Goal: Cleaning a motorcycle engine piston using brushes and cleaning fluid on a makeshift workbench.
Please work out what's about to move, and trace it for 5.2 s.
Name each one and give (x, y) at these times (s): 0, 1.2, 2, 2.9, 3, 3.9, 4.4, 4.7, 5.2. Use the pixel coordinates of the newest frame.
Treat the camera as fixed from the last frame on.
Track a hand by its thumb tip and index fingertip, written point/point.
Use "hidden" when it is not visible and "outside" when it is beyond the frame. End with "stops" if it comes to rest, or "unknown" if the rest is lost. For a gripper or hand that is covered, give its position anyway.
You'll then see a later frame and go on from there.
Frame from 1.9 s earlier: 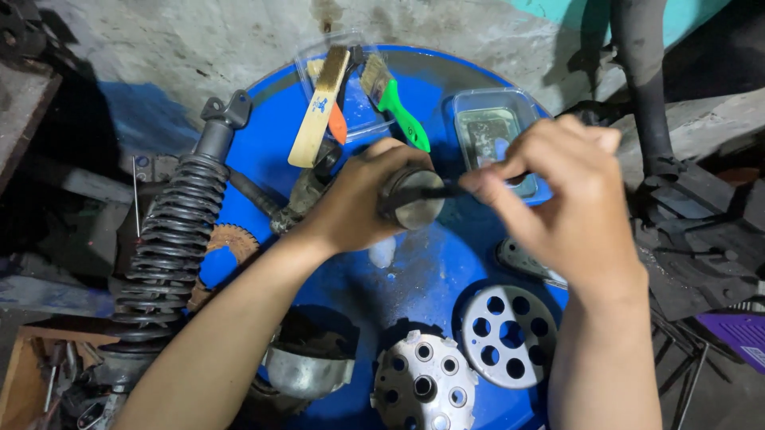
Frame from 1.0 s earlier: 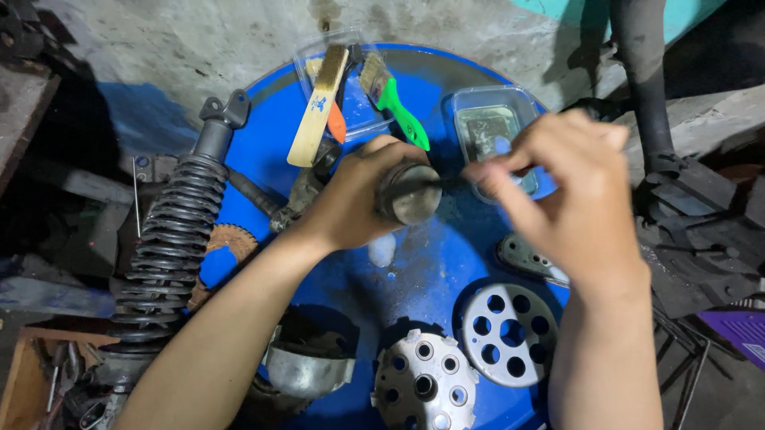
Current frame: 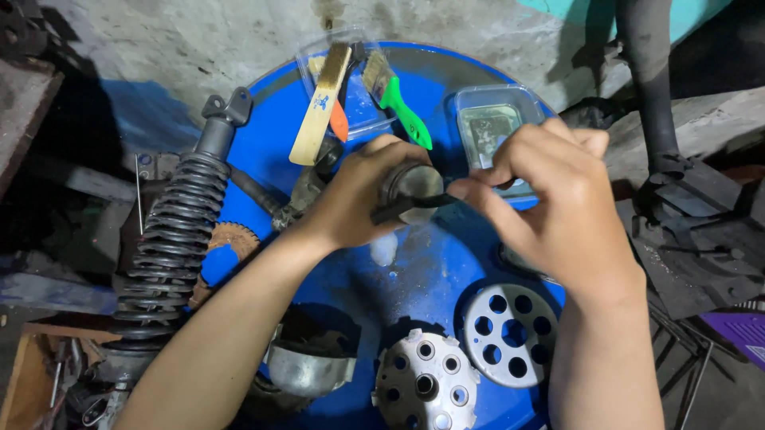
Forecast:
metal engine piston: (414, 192) (407, 185) (406, 182) (406, 181) (404, 179) stops
small black wire brush: (454, 193) (478, 180) (490, 179) (478, 195) (472, 198) (507, 173) (492, 187) (506, 161) (477, 160)
left hand: (417, 213)/(427, 166) (419, 210)/(420, 158) stops
right hand: (454, 186)/(492, 198) (475, 182)/(518, 189) (493, 172)/(546, 184) (478, 192)/(518, 195) (476, 199)/(515, 200) (513, 162)/(562, 173) (494, 174)/(534, 186) (519, 141)/(562, 161) (493, 151)/(525, 174)

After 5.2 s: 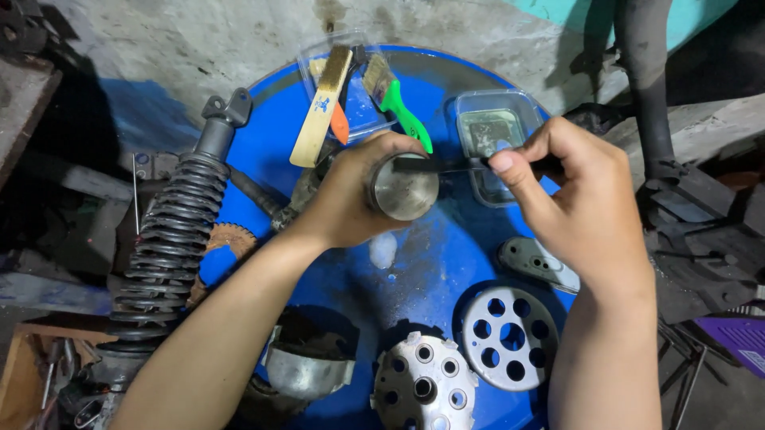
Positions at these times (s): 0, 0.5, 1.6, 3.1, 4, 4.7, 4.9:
metal engine piston: (403, 186) (410, 192) (319, 124) (341, 137) (339, 135) (383, 165) (384, 165)
small black wire brush: (480, 164) (501, 155) hidden hidden hidden (352, 109) (352, 109)
green-handled paintbrush: (393, 100) (393, 100) (387, 98) (420, 71) (532, 130) (520, 130) (520, 128)
left hand: (423, 215)/(422, 159) (429, 216)/(431, 157) (369, 125)/(314, 84) (381, 138)/(341, 96) (384, 138)/(338, 93) (405, 179)/(389, 129) (404, 178)/(391, 128)
right hand: (496, 156)/(528, 179) (520, 147)/(555, 180) (397, 144)/(405, 146) (440, 94)/(438, 101) (565, 116)/(573, 115) (524, 127)/(549, 114) (518, 135)/(543, 117)

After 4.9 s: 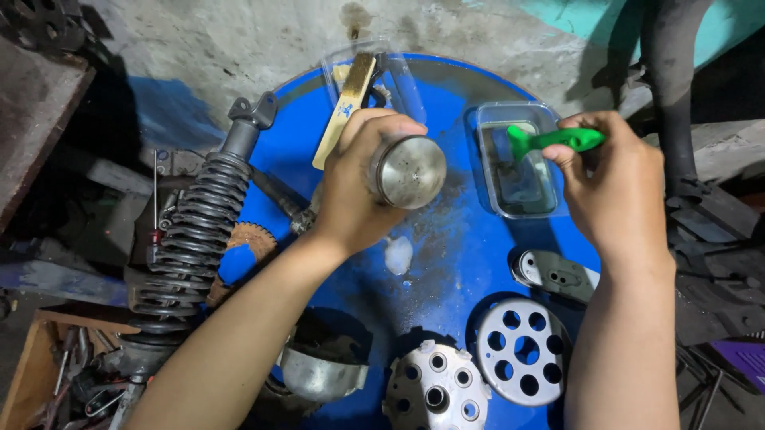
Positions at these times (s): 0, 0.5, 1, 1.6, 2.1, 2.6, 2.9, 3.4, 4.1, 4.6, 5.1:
metal engine piston: (409, 172) (427, 188) (424, 197) (431, 200) (431, 201) (429, 200) (429, 197) (434, 190) (426, 201) (428, 199) (433, 193)
green-handled paintbrush: (544, 141) (612, 134) (570, 167) (583, 173) (583, 168) (561, 185) (555, 198) (537, 195) (564, 180) (537, 218) (574, 166)
left hand: (427, 186)/(419, 137) (449, 218)/(435, 156) (442, 227)/(442, 162) (458, 234)/(452, 171) (460, 236)/(455, 171) (457, 238)/(455, 174) (446, 237)/(456, 173) (454, 243)/(457, 170) (454, 237)/(453, 173) (457, 231)/(455, 173) (454, 247)/(447, 149)
right hand: (542, 147)/(568, 131) (720, 129)/(703, 121) (651, 142)/(662, 130) (686, 144)/(687, 130) (675, 143)/(677, 132) (584, 176)/(649, 148) (590, 181)/(650, 156) (567, 176)/(628, 157) (604, 155)/(652, 141) (564, 235)/(621, 217) (632, 160)/(680, 151)

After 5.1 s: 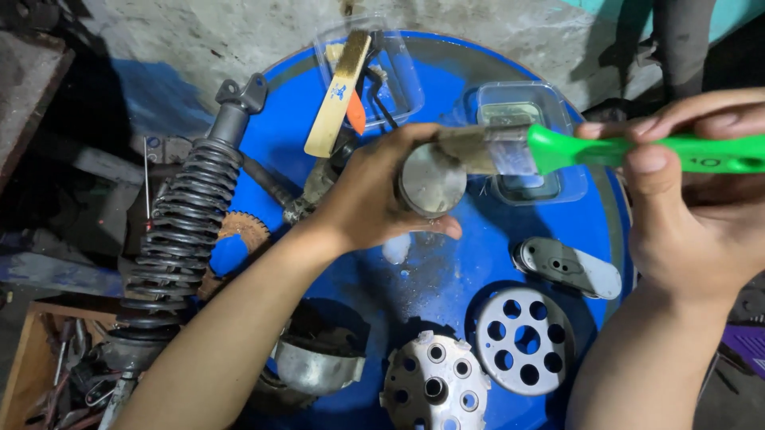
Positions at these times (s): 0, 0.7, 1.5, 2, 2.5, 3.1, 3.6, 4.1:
metal engine piston: (432, 180) (426, 194) (432, 190) (432, 191) (430, 188) (428, 187) (422, 192) (421, 192)
green-handled paintbrush: (586, 150) (600, 165) (591, 156) (590, 156) (594, 152) (623, 132) (600, 172) (602, 173)
left hand: (454, 237)/(447, 133) (445, 213)/(447, 150) (440, 218)/(449, 153) (446, 216)/(451, 158) (445, 213)/(449, 149) (455, 218)/(450, 153) (451, 214)/(451, 155) (451, 212)/(450, 156)
right hand: (650, 143)/(704, 134) (685, 136)/(686, 130) (668, 131)/(714, 132) (668, 130)/(680, 129) (667, 117)/(692, 118) (702, 105)/(699, 110) (684, 150)/(684, 135) (690, 156)/(691, 138)

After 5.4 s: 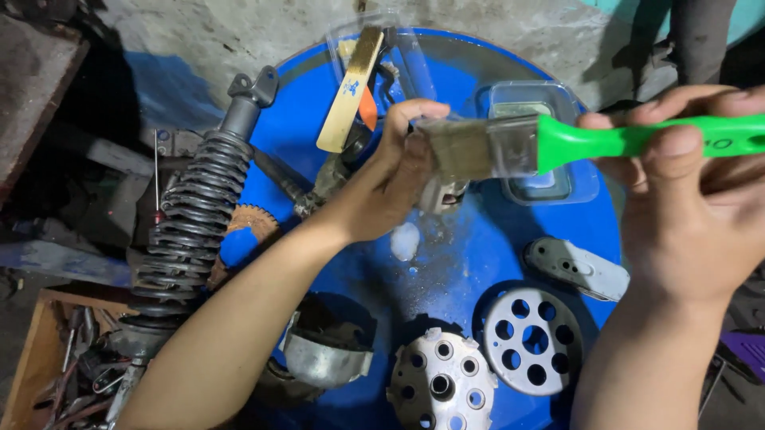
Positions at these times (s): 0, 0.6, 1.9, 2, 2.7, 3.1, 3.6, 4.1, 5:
metal engine piston: (440, 173) (427, 151) (434, 155) (431, 155) (443, 161) (445, 158) (438, 148) (449, 151) (430, 146)
green-handled paintbrush: (592, 142) (606, 132) (621, 148) (609, 159) (625, 170) (610, 181) (612, 160) (626, 144) (603, 140)
left hand: (420, 146)/(445, 123) (406, 128)/(446, 107) (395, 110)/(449, 90) (400, 113)/(445, 91) (443, 154)/(465, 131) (442, 171)/(461, 121) (458, 207)/(456, 98) (465, 216)/(452, 92) (467, 201)/(441, 105)
right hand: (673, 132)/(715, 104) (637, 135)/(721, 99) (689, 171)/(682, 124) (659, 175)/(662, 136) (697, 202)/(692, 148) (676, 202)/(672, 159) (689, 192)/(676, 139) (706, 158)/(687, 126) (652, 140)/(654, 121)

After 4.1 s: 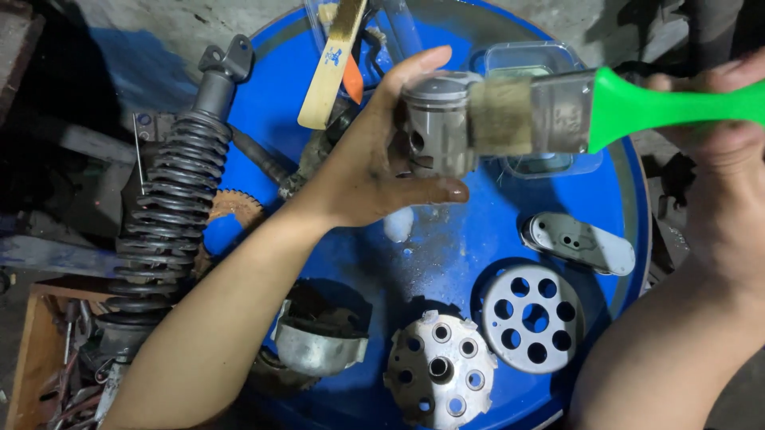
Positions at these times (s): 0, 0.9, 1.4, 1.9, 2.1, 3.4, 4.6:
metal engine piston: (440, 123) (420, 119) (429, 124) (433, 137) (429, 121) (426, 139) (419, 131)
green-handled paintbrush: (639, 109) (614, 105) (597, 114) (595, 148) (618, 145) (586, 167) (522, 222)
left hand: (459, 195)/(443, 55) (461, 179)/(431, 71) (456, 160)/(431, 50) (461, 178)/(459, 84) (458, 164)/(438, 63) (432, 161)/(434, 95) (436, 157)/(422, 95)
right hand: (733, 121)/(709, 85) (672, 102)/(673, 80) (648, 135)/(660, 107) (644, 176)/(646, 143) (678, 165)/(675, 137) (633, 214)/(634, 198) (527, 263)/(579, 247)

